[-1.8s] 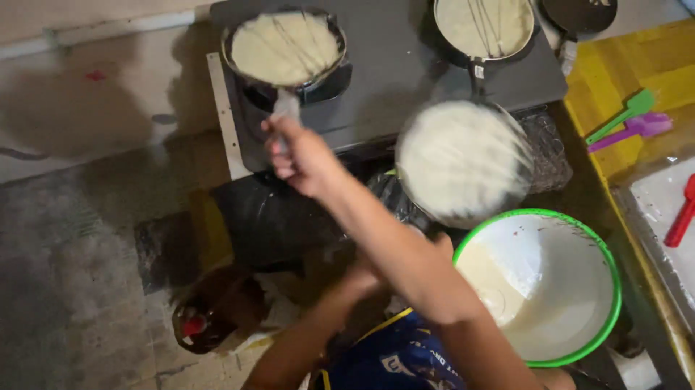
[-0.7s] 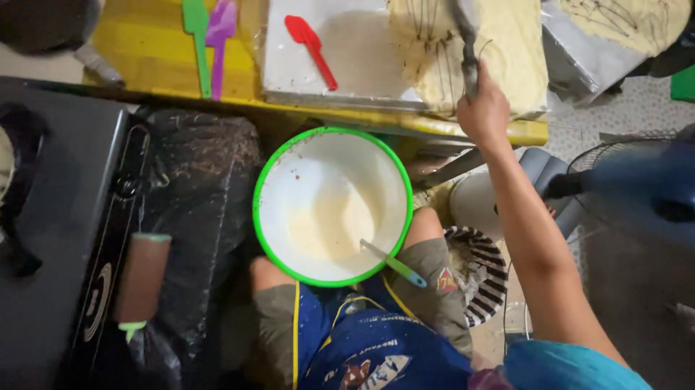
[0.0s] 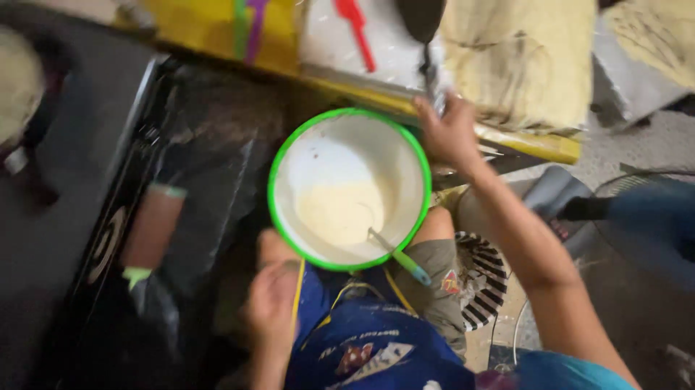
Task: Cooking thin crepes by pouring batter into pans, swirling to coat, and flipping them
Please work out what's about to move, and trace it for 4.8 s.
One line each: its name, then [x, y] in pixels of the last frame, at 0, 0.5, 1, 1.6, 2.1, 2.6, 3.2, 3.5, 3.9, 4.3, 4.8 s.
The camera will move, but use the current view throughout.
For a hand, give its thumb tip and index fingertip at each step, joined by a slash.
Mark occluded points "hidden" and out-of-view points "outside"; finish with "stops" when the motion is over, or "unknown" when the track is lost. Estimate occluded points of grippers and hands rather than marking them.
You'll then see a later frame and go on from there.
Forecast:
dark frying pan with foil-wrapped handle: [419, 15] outside [135, 283] [364, 225] [252, 219] outside [310, 211] [315, 196] [326, 193] [296, 191] [317, 166]
chocolate sauce squeeze bottle: [153, 230] [161, 222] [285, 207] [419, 225] [368, 207] [152, 230] [156, 238] stops
metal ladle with green handle: [399, 257] [399, 257] [399, 257] [399, 257] [399, 257] [400, 241] [403, 222] [409, 227] [373, 224] [365, 193] [361, 221]
left hand: [283, 283]/[277, 265] outside [224, 370]/[230, 376] [352, 308]/[347, 321] [278, 323]/[284, 342] outside [298, 286]/[289, 304] [290, 270]/[273, 283] [303, 254]/[306, 270] [287, 261]/[299, 276] [328, 248]/[334, 261]
right hand: [417, 98]/[427, 111] [167, 280]/[126, 255] [254, 237]/[265, 192] [403, 252]/[427, 222] [338, 217]/[366, 173] [206, 263]/[157, 236] [438, 226]/[438, 216] [459, 249]/[468, 231] [439, 259]/[434, 233] [427, 236]/[426, 210] [432, 269]/[429, 247]

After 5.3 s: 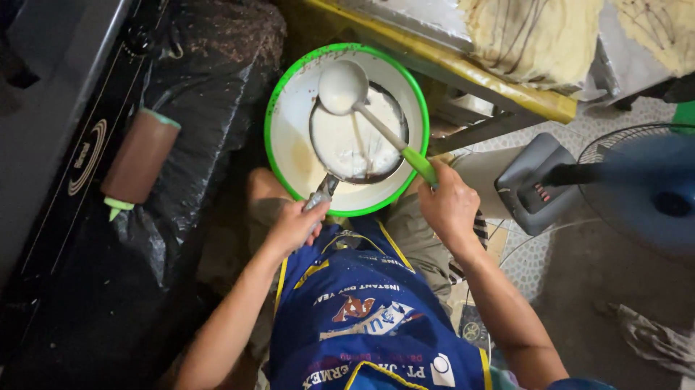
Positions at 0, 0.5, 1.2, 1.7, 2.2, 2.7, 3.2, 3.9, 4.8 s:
dark frying pan with foil-wrapped handle: [358, 132] [363, 136] [334, 130] [323, 131] [361, 158] [322, 132] [330, 137] [293, 140] [313, 151]
metal ladle with green handle: [382, 128] [381, 132] [388, 135] [392, 138] [379, 201] [381, 211] stops
left hand: [327, 203]/[322, 219] [336, 214]/[333, 228] [315, 206]/[306, 227] [306, 204]/[295, 221] [293, 223]/[284, 214] [316, 216]/[311, 228] [322, 219]/[319, 234] [301, 214]/[300, 238] [316, 239]/[315, 251]
right hand: [425, 184]/[432, 164] [425, 190]/[431, 166] [422, 191]/[429, 174] [425, 192]/[433, 172] [400, 228]/[400, 210] [421, 223]/[428, 206] [183, 129]/[181, 92] [22, 14]/[53, 46] [343, 270]/[349, 263]

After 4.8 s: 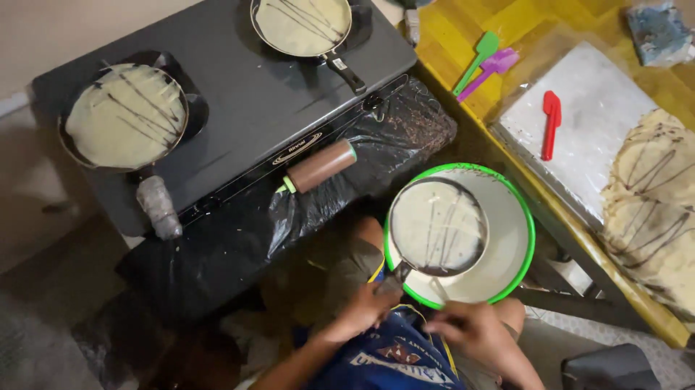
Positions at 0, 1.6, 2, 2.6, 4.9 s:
dark frying pan with foil-wrapped handle: [439, 226] [429, 235] [419, 224] [280, 211] hidden
green frying pan with black handle: [301, 19] [301, 19] [301, 19] [301, 19] outside
left hand: [400, 293]/[392, 303] [400, 303]/[389, 309] [392, 300]/[379, 316] [288, 317]/[280, 325] [417, 255]/[394, 266]

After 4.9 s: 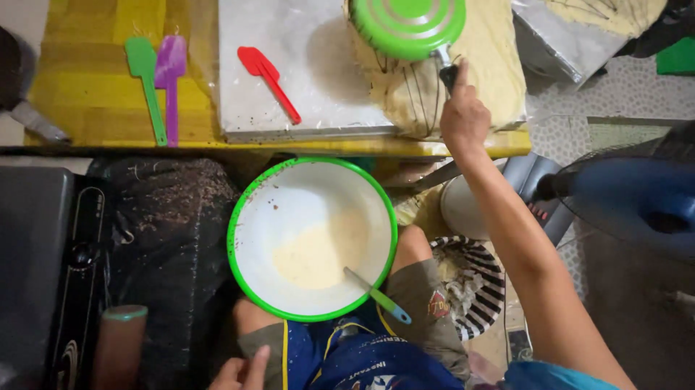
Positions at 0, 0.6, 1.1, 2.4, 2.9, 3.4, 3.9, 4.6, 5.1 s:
green frying pan with black handle: [408, 19] [382, 51] [336, 64] [132, 234] [400, 213] [482, 287] [488, 279] [179, 278] outside
red spatula: [268, 82] [268, 82] [268, 82] [255, 77] [451, 288] [551, 320] [542, 269] [308, 103] [183, 235]
left hand: [264, 348]/[262, 368] [289, 354]/[273, 363] [320, 363]/[299, 367] [198, 346]/[216, 352] [378, 308]/[379, 326] [441, 348]/[434, 365] [451, 343]/[427, 349] outside outside
right hand: [458, 96]/[468, 60] [476, 65]/[454, 36] [422, 50]/[407, 44] [281, 95]/[282, 71] [459, 295]/[456, 282] [532, 329]/[531, 316] [506, 283]/[512, 265] [339, 129]/[335, 88] [151, 371]/[83, 383]

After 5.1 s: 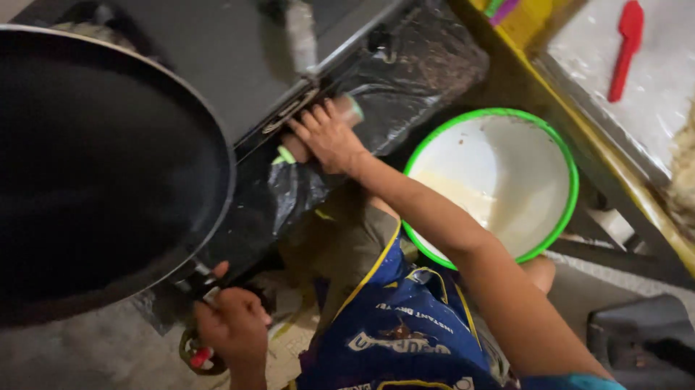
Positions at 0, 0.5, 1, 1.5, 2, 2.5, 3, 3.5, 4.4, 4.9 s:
green frying pan with black handle: [98, 173] [420, 185] [502, 226] [345, 144] [362, 156] [456, 180] [482, 186] [468, 165] [489, 212] [510, 211]
chocolate sauce squeeze bottle: [321, 129] [512, 225] [576, 271] [476, 169] [403, 141] [341, 117] stops
metal ladle with green handle: [477, 275] [477, 275] [477, 275] [477, 275] [464, 242] [514, 244] [529, 237] [539, 205] [523, 221] [536, 222]
left hand: [225, 288]/[246, 299] [380, 262]/[376, 279] [435, 279]/[423, 292] [336, 259]/[337, 271] [341, 270]/[346, 279] [398, 230]/[377, 235] [427, 224]/[414, 238] [420, 209]/[413, 228] [438, 237]/[424, 248] [439, 251]/[428, 264]
right hand: [319, 158]/[288, 120] [471, 248]/[513, 210] [528, 284]/[574, 268] [447, 180]/[472, 147] [449, 249]/[465, 231] [554, 283]/[560, 273] [580, 313]/[591, 294] [577, 288]/[596, 269] [550, 297]/[564, 286] [568, 306]/[585, 293]

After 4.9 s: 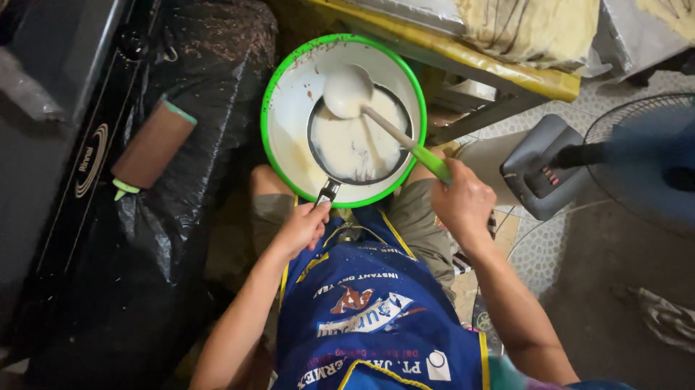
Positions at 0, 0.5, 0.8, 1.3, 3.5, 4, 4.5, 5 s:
dark frying pan with thick foil-wrapped handle: hidden hidden hidden outside outside outside [161, 77] [72, 211]
green frying pan with black handle: [359, 134] [340, 136] [345, 141] [329, 125] hidden hidden outside outside
chocolate sauce squeeze bottle: [154, 145] [154, 145] [154, 145] [154, 145] [154, 145] [154, 145] [169, 136] [182, 128]
metal ladle with green handle: [391, 130] [401, 168] [384, 183] [357, 196] [378, 199] stops
left hand: [326, 204]/[326, 222] [293, 204]/[278, 216] [291, 201]/[278, 216] [297, 200]/[298, 202] unknown
right hand: [440, 183]/[447, 164] [434, 196]/[441, 193] [408, 207]/[406, 191] [348, 219]/[357, 188] [531, 23]/outside outside [291, 185]/[284, 192] [192, 156]/[163, 124]

